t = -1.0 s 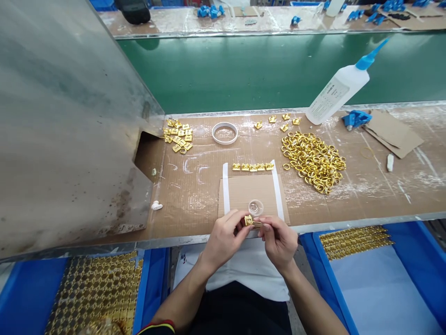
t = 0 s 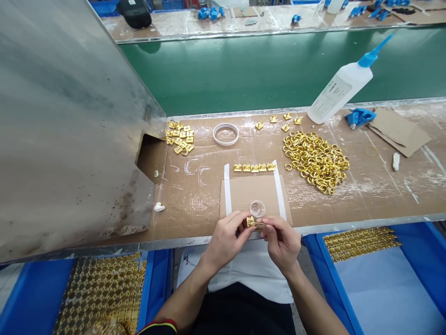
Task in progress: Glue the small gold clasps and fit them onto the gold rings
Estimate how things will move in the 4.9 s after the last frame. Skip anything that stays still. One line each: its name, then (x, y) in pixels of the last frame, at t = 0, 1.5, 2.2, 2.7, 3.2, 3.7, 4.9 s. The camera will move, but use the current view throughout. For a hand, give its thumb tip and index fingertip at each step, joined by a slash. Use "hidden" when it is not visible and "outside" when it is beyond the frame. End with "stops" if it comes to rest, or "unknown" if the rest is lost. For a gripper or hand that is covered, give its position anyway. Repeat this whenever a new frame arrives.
square gold clasp: (250, 221) (201, 332) outside outside outside outside (194, 263)
thin wooden toothpick: (260, 223) hidden (256, 208) stops
gold ring: hidden hidden hidden hidden hidden outside (203, 256)
left hand: (252, 224)/(256, 219) outside/(217, 297) outside outside outside outside (198, 278)/(200, 249)
right hand: (268, 223)/(260, 223) (209, 314)/(221, 301) outside unknown

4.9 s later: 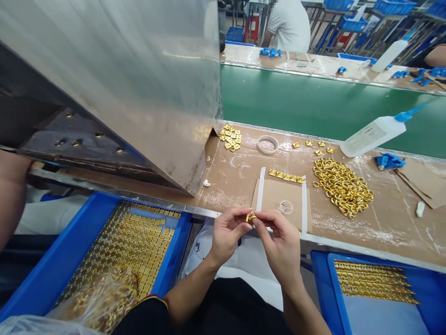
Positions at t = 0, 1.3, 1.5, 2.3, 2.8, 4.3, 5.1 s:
square gold clasp: (249, 219) (247, 230) (243, 231) (236, 221) (233, 222) (230, 229) (229, 222)
gold ring: (252, 218) (250, 227) (247, 228) (240, 220) (236, 220) (235, 226) (233, 221)
left hand: (254, 226)/(252, 212) (254, 241)/(251, 226) (248, 243)/(246, 225) (237, 226)/(238, 222) (232, 218)/(239, 224) (231, 220)/(232, 230) (229, 216)/(232, 226)
right hand: (255, 218)/(251, 219) (251, 230)/(250, 238) (249, 229)/(247, 235) (243, 221)/(242, 225) (240, 223)/(236, 222) (241, 231)/(235, 229) (237, 225)/(234, 229)

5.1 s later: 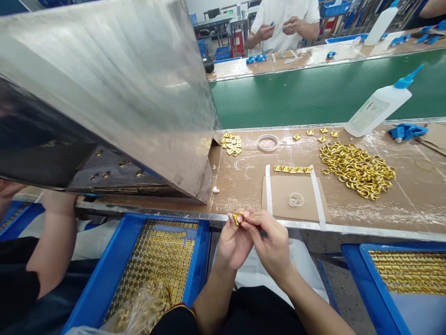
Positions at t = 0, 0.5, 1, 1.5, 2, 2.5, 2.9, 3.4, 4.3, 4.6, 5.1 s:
square gold clasp: (236, 220) (237, 244) (239, 242) (240, 225) (240, 225) (242, 235) (246, 246) (246, 244) (249, 231) (248, 230) (248, 228)
gold ring: (240, 218) (241, 241) (242, 240) (246, 225) (245, 224) (247, 234) (250, 243) (251, 241) (254, 230) stops
left hand: (235, 213)/(241, 223) (243, 242)/(237, 248) (239, 238)/(242, 246) (244, 209)/(246, 227) (242, 211)/(245, 225) (242, 225)/(246, 239) (247, 237)/(245, 248) (246, 232)/(243, 246) (253, 220)/(253, 235) (250, 218)/(252, 235) (249, 210)/(252, 232)
right hand: (245, 221)/(242, 225) (243, 239)/(242, 246) (248, 239)/(242, 246) (254, 229)/(247, 233) (253, 228)/(246, 233) (253, 234)/(246, 233) (253, 241)/(251, 252) (254, 238)/(250, 247) (258, 233)/(254, 237) (257, 232)/(254, 235) (258, 229)/(253, 231)

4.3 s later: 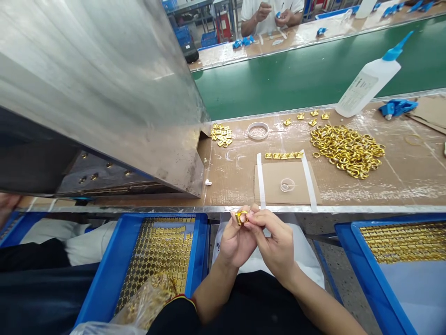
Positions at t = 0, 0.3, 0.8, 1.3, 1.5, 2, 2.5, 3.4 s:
square gold clasp: (238, 219) (236, 217) (238, 216) (238, 226) (239, 232) (239, 230) (238, 228) (245, 228)
gold ring: (242, 217) (241, 216) (241, 215) (242, 225) (243, 230) (243, 228) (242, 226) (249, 224)
left hand: (241, 207)/(242, 222) (237, 206)/(242, 222) (239, 198)/(242, 219) (236, 213)/(241, 229) (236, 220)/(240, 234) (238, 217)/(241, 232) (236, 219)/(240, 229) (250, 239)/(235, 232)
right hand: (247, 219)/(243, 224) (246, 219)/(243, 222) (248, 216)/(242, 219) (248, 219)/(243, 225) (247, 225)/(242, 231) (249, 222)/(242, 231) (245, 219)/(240, 229) (248, 231)/(248, 208)

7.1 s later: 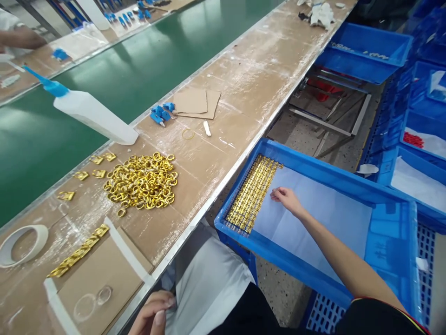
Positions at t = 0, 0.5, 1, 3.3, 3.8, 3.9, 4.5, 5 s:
right hand: (272, 188)/(272, 192) (258, 201)/(260, 207) (257, 209)/(258, 215) unknown

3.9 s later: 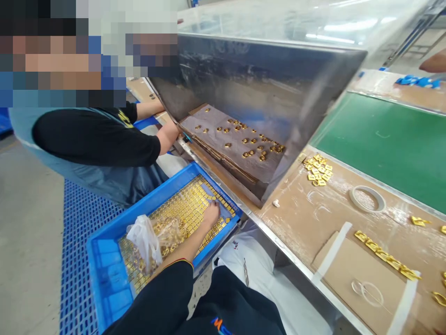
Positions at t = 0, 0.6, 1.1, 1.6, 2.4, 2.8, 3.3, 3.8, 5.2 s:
thin wooden toothpick: hidden hidden (380, 304) (379, 296) (394, 306) (376, 310) (374, 311) (373, 309) (371, 307)
square gold clasp: hidden hidden (343, 284) (346, 286) (348, 290) (347, 292) (348, 293) (347, 291) (346, 290)
left hand: (222, 211)/(219, 206) (225, 220)/(221, 220) (351, 296)/(344, 282) (346, 294)/(347, 288) (347, 295)/(354, 293) stops

